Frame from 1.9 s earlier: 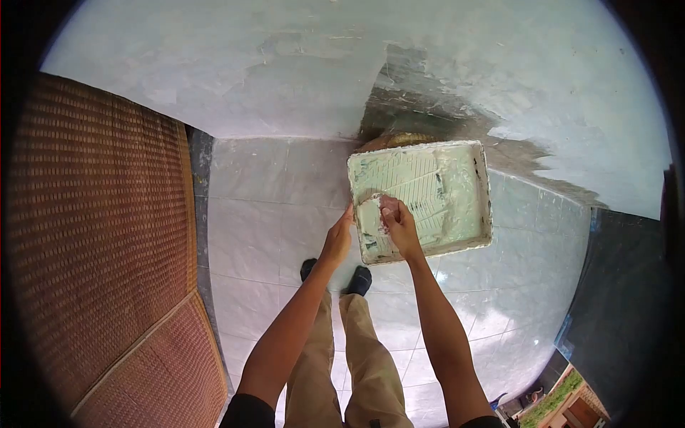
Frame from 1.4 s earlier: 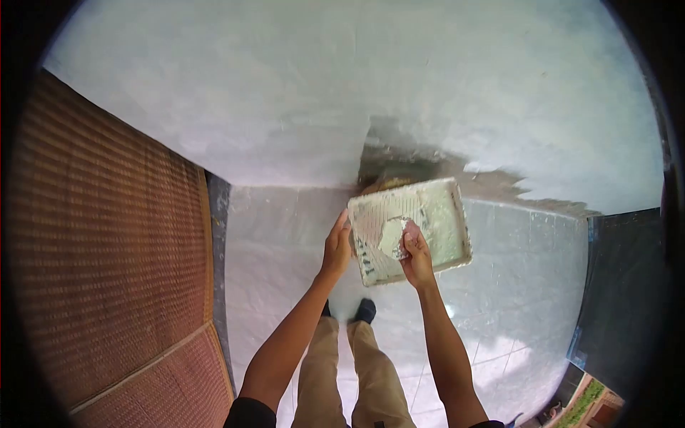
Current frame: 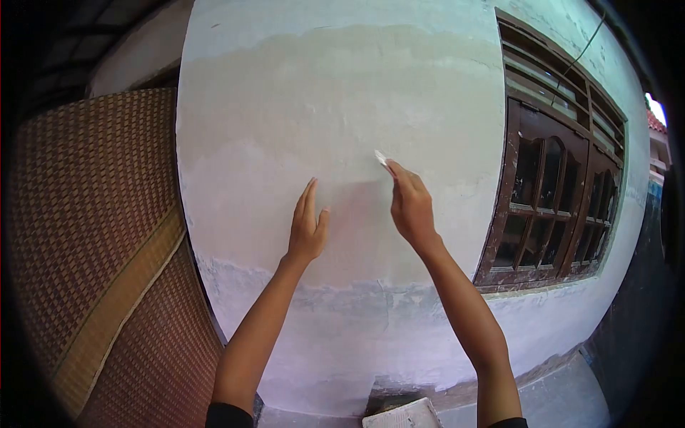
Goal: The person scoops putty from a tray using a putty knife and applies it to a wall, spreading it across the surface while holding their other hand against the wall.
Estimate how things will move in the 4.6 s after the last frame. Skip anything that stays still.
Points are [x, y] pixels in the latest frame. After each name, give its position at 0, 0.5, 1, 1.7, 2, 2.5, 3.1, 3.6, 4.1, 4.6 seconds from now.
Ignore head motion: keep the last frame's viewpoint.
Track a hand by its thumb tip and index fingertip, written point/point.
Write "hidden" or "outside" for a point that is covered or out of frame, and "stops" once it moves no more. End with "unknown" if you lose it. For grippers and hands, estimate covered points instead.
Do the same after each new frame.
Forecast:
flat maroon putty scraper: [383, 162] [376, 166] [374, 175] [372, 191] [397, 156] [390, 155] [393, 155] [415, 156] [432, 156] [427, 147]
left hand: [324, 210]/[314, 181] [327, 195]/[318, 165] [328, 196]/[319, 169] [321, 194]/[309, 165] stops
right hand: [399, 184]/[393, 161] [380, 186]/[371, 163] [379, 193]/[368, 172] [382, 203]/[376, 192] [399, 150]/[406, 150] [394, 150]/[403, 150] [402, 149]/[414, 147] [420, 151]/[428, 151] [434, 149]/[439, 150] [428, 143]/[432, 145]

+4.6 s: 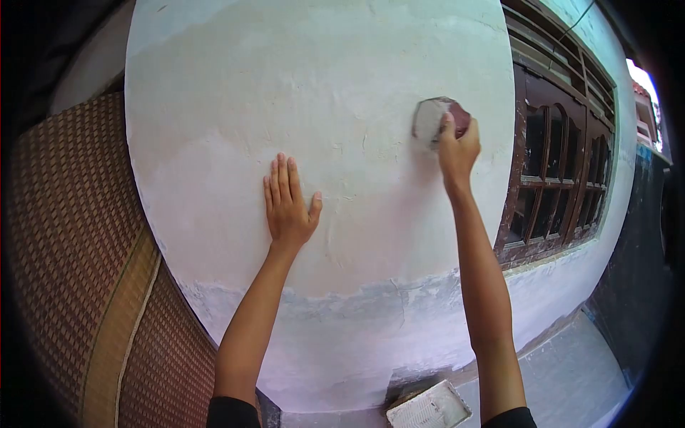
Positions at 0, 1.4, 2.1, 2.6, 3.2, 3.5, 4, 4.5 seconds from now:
flat maroon putty scraper: [440, 121] [421, 128] [435, 142] [456, 149] [479, 160] [406, 151] [440, 148] [487, 115]
right hand: [443, 115]/[445, 117] [425, 122]/[428, 123] [441, 133]/[446, 132] [459, 142]/[462, 141] [482, 152]/[487, 150] [423, 148]/[428, 146] [451, 144]/[451, 142] [489, 106]/[492, 107]

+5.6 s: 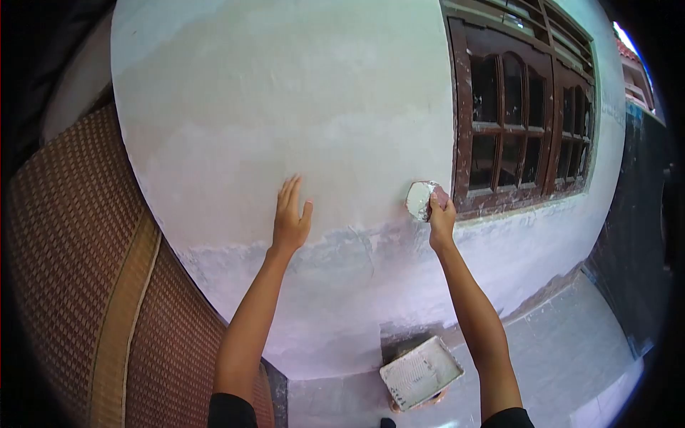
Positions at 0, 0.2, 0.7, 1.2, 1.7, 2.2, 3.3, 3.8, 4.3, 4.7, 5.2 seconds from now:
flat maroon putty scraper: [426, 200] [421, 243] [433, 342] [442, 365] [435, 360] [429, 362] [396, 394] [401, 393] [403, 391] [413, 370] [388, 293]
left hand: [307, 200]/[298, 177] [319, 238]/[317, 222] [352, 334]/[352, 328] [383, 387]/[380, 381] [392, 393]/[385, 387] [390, 391]/[387, 387] [386, 390]/[388, 387] [386, 388]/[389, 388] [388, 388]/[387, 388] [377, 370]/[378, 365] [324, 293]/[323, 280]
right hand: [433, 192]/[432, 191] [428, 237]/[427, 233] [435, 338]/[436, 337] [443, 363]/[446, 361] [436, 360]/[436, 357] [432, 365]/[431, 362] [400, 397]/[398, 394] [402, 392]/[403, 390] [406, 387]/[405, 385] [416, 366]/[413, 362] [393, 298]/[390, 285]

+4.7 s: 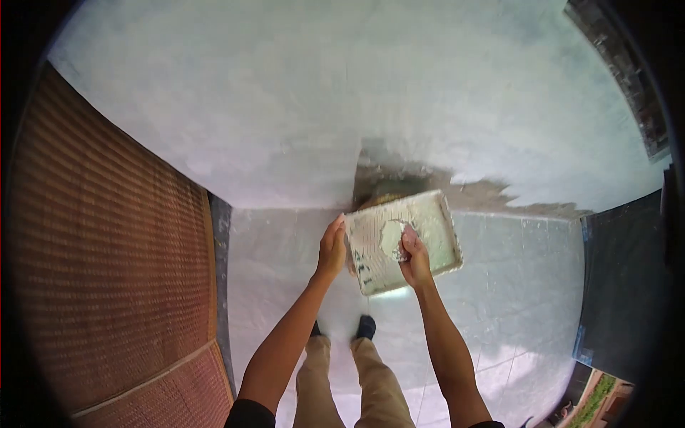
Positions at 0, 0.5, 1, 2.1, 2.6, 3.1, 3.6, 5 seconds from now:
flat maroon putty scraper: [397, 240] [423, 29] hidden hidden hidden hidden hidden hidden
left hand: [340, 226]/[343, 216] [208, 3]/outside unknown
right hand: [405, 236]/[401, 225] [442, 43]/[431, 19] unknown

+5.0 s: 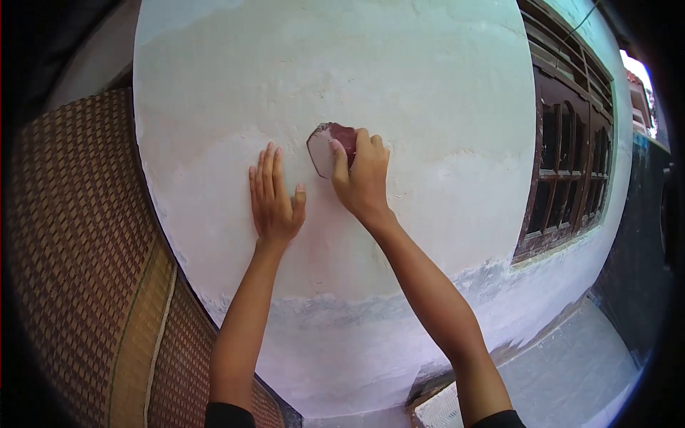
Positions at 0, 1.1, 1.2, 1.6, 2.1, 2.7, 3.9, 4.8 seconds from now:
flat maroon putty scraper: [332, 149] [438, 147] [406, 146] [417, 149] [370, 155] [444, 144] [428, 119] [415, 120]
right hand: [348, 139]/[357, 136] [439, 140]/[438, 144] [418, 142]/[419, 144] [428, 146]/[430, 146] [386, 147]/[394, 145] [439, 139]/[439, 143] [430, 113]/[429, 115] [419, 118]/[419, 118]

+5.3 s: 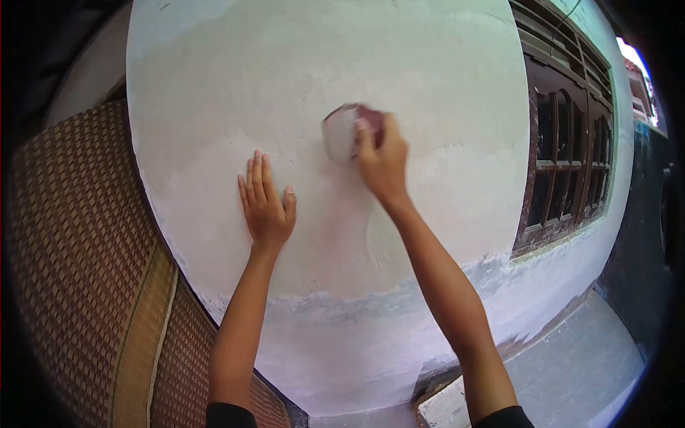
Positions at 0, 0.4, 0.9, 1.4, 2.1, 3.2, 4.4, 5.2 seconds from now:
flat maroon putty scraper: [352, 132] [364, 144] [391, 142] [468, 144] [483, 187] [492, 379] [469, 388] [464, 392]
right hand: [373, 121]/[378, 119] [385, 133]/[390, 130] [404, 135]/[410, 134] [468, 138]/[470, 139] [494, 182]/[491, 182] [496, 374]/[495, 372] [470, 388]/[470, 385] [466, 394]/[465, 391]

